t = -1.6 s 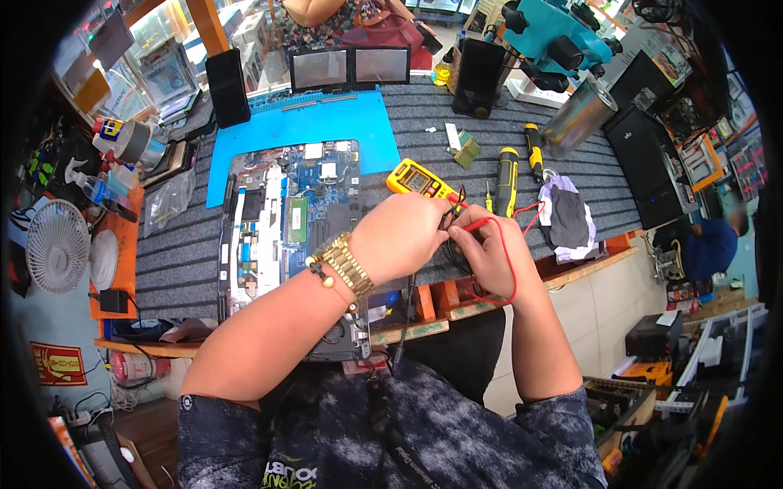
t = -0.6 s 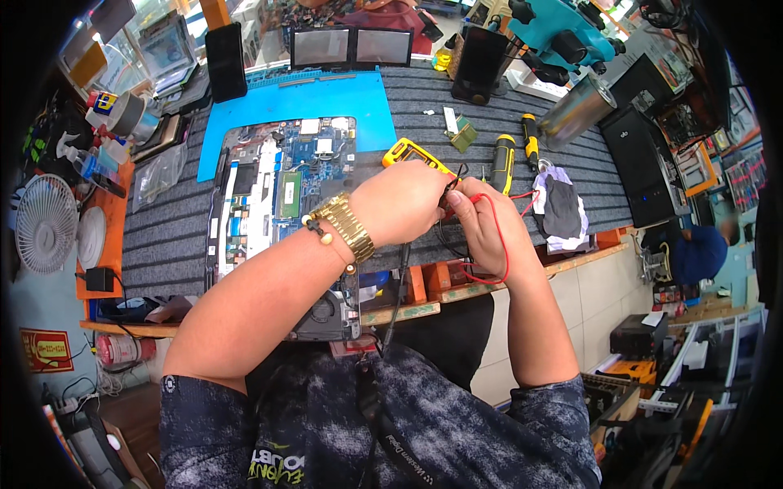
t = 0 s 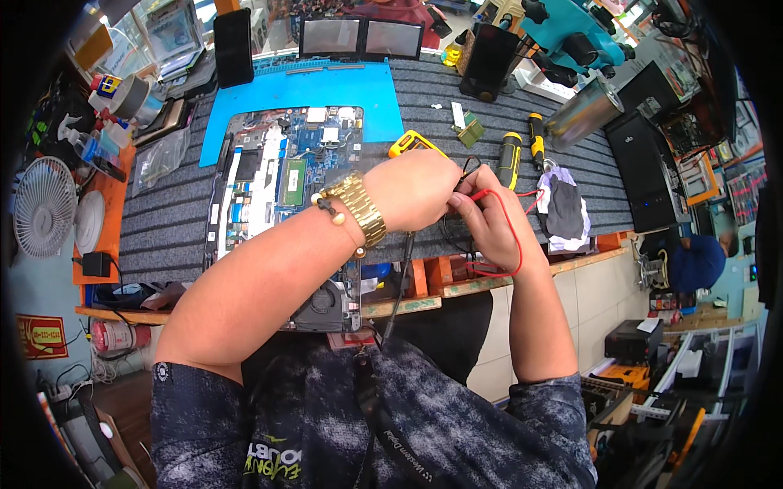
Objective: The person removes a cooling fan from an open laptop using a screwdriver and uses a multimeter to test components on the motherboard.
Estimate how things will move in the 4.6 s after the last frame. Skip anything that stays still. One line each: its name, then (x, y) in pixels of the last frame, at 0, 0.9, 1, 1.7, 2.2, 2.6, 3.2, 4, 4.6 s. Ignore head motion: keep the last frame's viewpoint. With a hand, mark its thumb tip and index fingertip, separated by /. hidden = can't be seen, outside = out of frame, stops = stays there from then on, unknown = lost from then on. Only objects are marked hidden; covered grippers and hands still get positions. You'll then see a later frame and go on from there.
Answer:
black charger cable with plug: (407, 257) (407, 256) (407, 256) (408, 257) (406, 261) (379, 318) (413, 247) (421, 224) (413, 242)
left hand: (445, 204)/(436, 196) (447, 209)/(434, 197) (447, 210)/(434, 197) (449, 209)/(431, 189) (433, 217)/(398, 208) (421, 245)/(394, 244) (421, 219)/(426, 247) (418, 214)/(424, 236) (421, 217)/(424, 235)
right hand: (454, 196)/(461, 197) (460, 184)/(467, 180) (459, 185)/(467, 180) (452, 187)/(467, 183) (454, 184)/(467, 188) stops

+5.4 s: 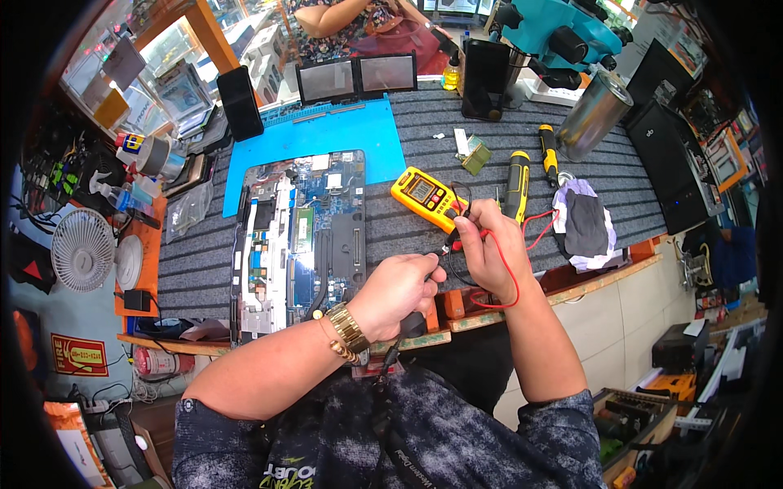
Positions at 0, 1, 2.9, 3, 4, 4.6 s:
black charger cable with plug: (426, 278) (432, 257) (437, 262) (437, 262) (434, 256) (437, 255)
left hand: (435, 255)/(439, 278) (432, 260)/(412, 260) (430, 255)/(426, 255) (431, 255)/(426, 255) (436, 257)/(416, 263) (432, 246)/(420, 264)

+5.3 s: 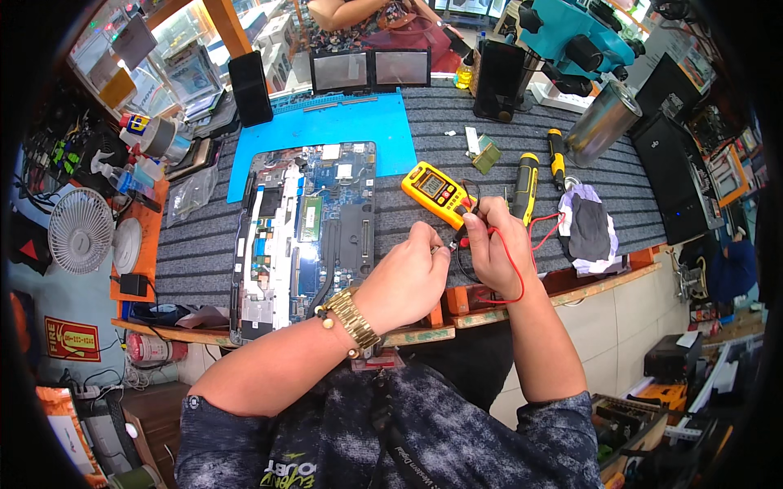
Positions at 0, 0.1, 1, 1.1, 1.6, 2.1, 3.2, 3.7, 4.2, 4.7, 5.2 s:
black charger cable with plug: (437, 251) (435, 253) (424, 268) (424, 268) (425, 278) (407, 315) (421, 337) (430, 322) stops
left hand: (440, 249)/(432, 242) (437, 258)/(432, 243) (421, 273)/(442, 256) (422, 273)/(442, 256) (413, 291)/(438, 266) (399, 293)/(424, 272) (407, 313)/(423, 287) stops

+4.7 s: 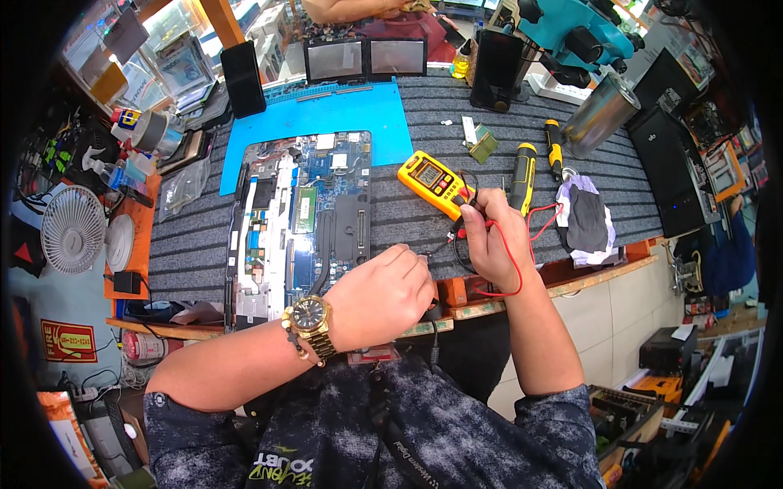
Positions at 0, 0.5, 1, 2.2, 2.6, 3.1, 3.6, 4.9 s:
black charger cable with plug: (433, 313) (428, 313) (429, 319) (423, 332) (427, 333) (428, 335) (434, 332) (435, 313)
left hand: (411, 306)/(421, 279) (408, 304)/(421, 277) (422, 301)/(422, 287) (417, 301)/(415, 295) (420, 303)/(418, 297) (422, 302)/(419, 300) (423, 304)/(420, 301) (422, 292)/(421, 285)

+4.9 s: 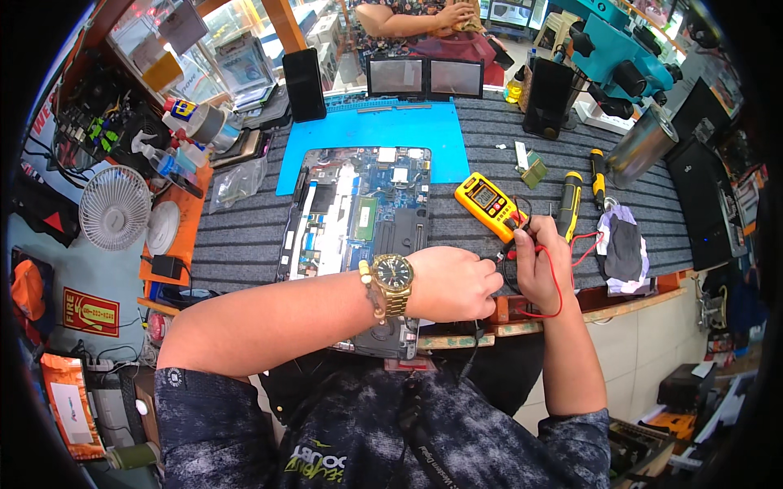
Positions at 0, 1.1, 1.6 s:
black charger cable with plug: (477, 328) (463, 339) (455, 351)
left hand: (467, 307)/(466, 301) (463, 309)/(458, 302) (469, 308)/(467, 284)

